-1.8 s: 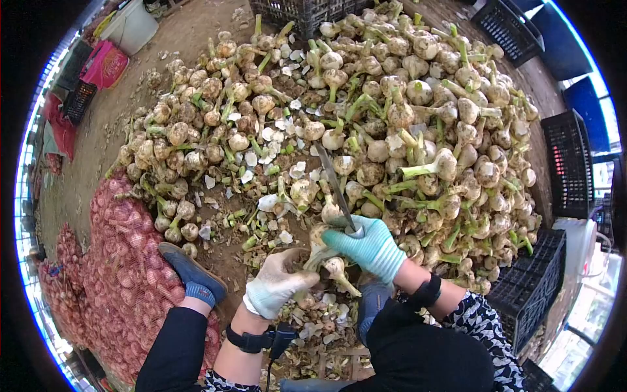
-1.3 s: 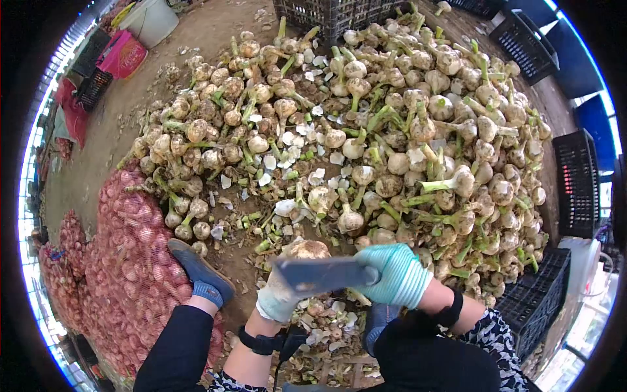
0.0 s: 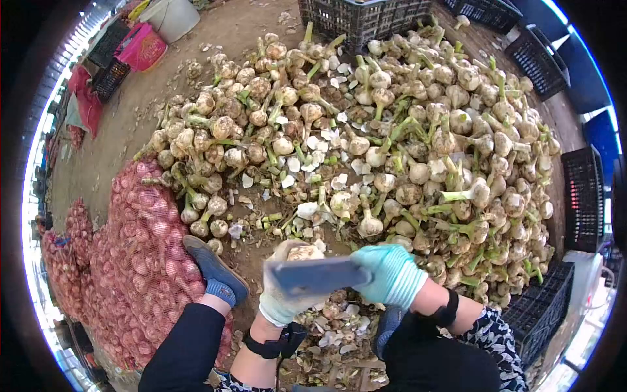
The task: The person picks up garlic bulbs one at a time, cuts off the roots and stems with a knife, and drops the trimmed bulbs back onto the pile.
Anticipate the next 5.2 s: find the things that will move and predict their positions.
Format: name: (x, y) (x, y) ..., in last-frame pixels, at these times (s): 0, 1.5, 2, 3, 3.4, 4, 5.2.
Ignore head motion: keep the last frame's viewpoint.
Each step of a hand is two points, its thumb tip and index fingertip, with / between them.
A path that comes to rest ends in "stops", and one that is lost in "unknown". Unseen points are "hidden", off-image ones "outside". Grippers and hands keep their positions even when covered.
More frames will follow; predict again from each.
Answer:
cleaver knife: (318, 275) (404, 187) (387, 191) (366, 237) (392, 224) (367, 214) (349, 206)
garlic bulb: (306, 255) (335, 275) (346, 291) (324, 278) hidden hidden hidden
left hand: (332, 286)/(307, 248) (320, 291)/(345, 253) (349, 271)/(357, 270) (306, 250)/(331, 252) (342, 221)/(313, 182) (313, 206)/(302, 187) (282, 177)/(302, 172)
right hand: (358, 275)/(359, 267) (370, 229)/(362, 224) (375, 240)/(377, 235) (369, 271)/(372, 261) (389, 257)/(381, 255) (356, 240)/(359, 232) (336, 242)/(339, 238)

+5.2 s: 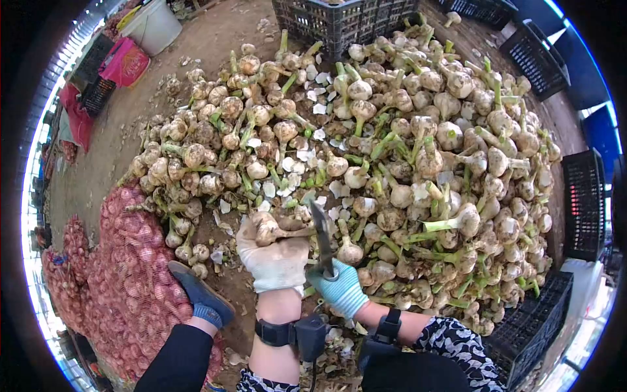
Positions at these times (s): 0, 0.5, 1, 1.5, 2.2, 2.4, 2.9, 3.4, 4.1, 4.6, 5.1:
cleaver knife: (322, 238) (354, 242) (337, 246) (343, 236) (364, 231) (327, 265) (302, 304) (337, 239) (326, 268) (399, 229) (317, 264)
garlic bulb: hidden hidden hidden (272, 203) (293, 205) (313, 238) (310, 277) (240, 258) (199, 265) hidden hidden
garlic bulb: hidden hidden hidden (331, 184) (331, 184) (331, 184) (331, 184) (331, 184) (331, 184) (331, 184) (328, 233)
left hand: (243, 220)/(263, 213) (237, 227)/(203, 211) (211, 236)/(208, 241) (195, 220)/(180, 222) (309, 217)/(288, 196) (324, 262)/(304, 226) (319, 290)/(303, 260) (243, 248)/(255, 241) (206, 265)/(243, 231) (318, 198)/(326, 177) (341, 252)/(330, 218)
right hand: (308, 277)/(312, 271) (337, 282)/(341, 282) (324, 284)/(329, 283) (328, 277)/(331, 277) (352, 272)/(357, 266) (357, 281)/(359, 268) (349, 308)/(351, 298) (327, 284)/(331, 280) (316, 301)/(322, 298) (371, 264)/(370, 264) (361, 266)/(365, 262)

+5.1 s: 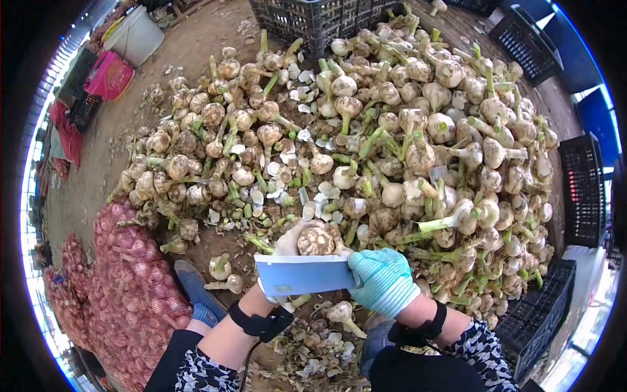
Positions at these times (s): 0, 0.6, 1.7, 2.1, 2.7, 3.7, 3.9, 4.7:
cleaver knife: (306, 273) (337, 241) (338, 251) (352, 243) (380, 278) (307, 302) (299, 305) (326, 262)
garlic bulb: (315, 241) (268, 276) hidden hidden hidden hidden hidden hidden
garlic bulb: (220, 268) (220, 268) (235, 254) (241, 249) (298, 299) (285, 280) (285, 286) (434, 229)
left hand: (331, 260)/(318, 225) (294, 286)/(275, 257) (229, 242)/(240, 246) (243, 259)/(255, 255) (324, 327)/(309, 292) (310, 316)/(280, 277) (305, 319)/(276, 279) (363, 318)/(362, 270)
right hand: (352, 274)/(357, 269) (352, 273)/(360, 268) (325, 294)/(330, 292) (335, 289)/(340, 287) (353, 296)/(355, 284) (339, 308)/(344, 299) (347, 301)/(349, 292) (319, 299)/(322, 298)

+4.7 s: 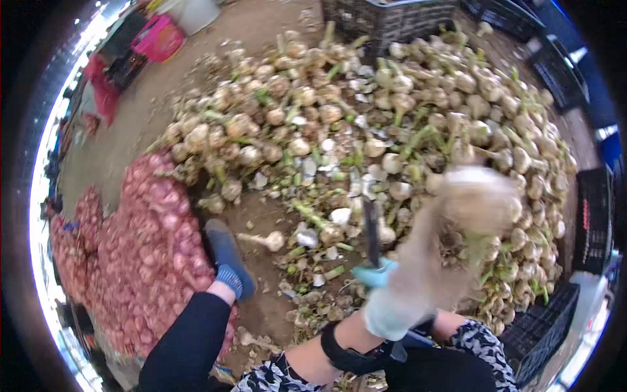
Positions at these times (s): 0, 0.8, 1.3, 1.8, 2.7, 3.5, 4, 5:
cleaver knife: (371, 233) (323, 267) (359, 235) (380, 225) (362, 251) (385, 226) (357, 231) (436, 216)
garlic bulb: (274, 240) (320, 245) (326, 277) (313, 207) hidden hidden hidden hidden
garlic bulb: (331, 234) (331, 234) (331, 234) (333, 235) (338, 236) (321, 274) (296, 216) hidden
left hand: (418, 270)/(420, 227) (323, 252)/(317, 233) (348, 286)/(334, 256) (291, 198)/(314, 195) (355, 249)/(338, 225) (346, 283)/(318, 238) (282, 206)/(298, 207) (339, 281)/(336, 257)
right hand: (360, 267)/(361, 269) (362, 277)/(366, 266) (392, 259)/(393, 255) (348, 265)/(349, 263) (381, 272)/(386, 265) (396, 254)/(401, 250) (339, 268)/(343, 265) (402, 250)/(403, 249)

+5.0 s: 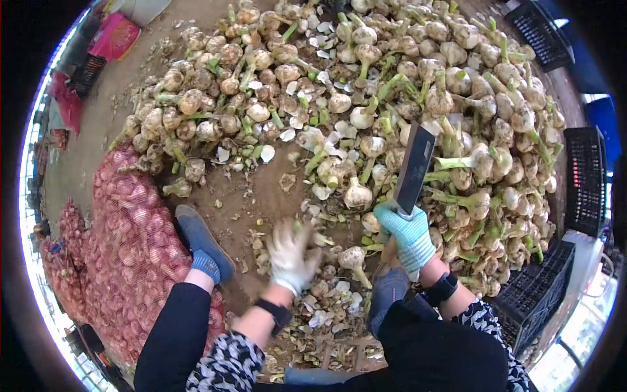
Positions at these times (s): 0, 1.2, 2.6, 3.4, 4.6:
cleaver knife: (414, 171) hidden outside (276, 10) (236, 49)
left hand: (317, 252)/(310, 226) (227, 334)/(211, 291) (158, 91)/(150, 86) (173, 114)/(170, 98) (160, 112)/(160, 114)

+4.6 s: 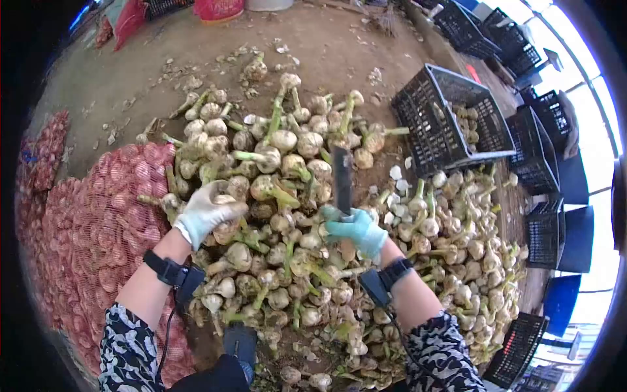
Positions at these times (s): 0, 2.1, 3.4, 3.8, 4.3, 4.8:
cleaver knife: (342, 183) hidden outside outside outside outside
garlic bulb: (225, 208) hidden outside outside outside outside

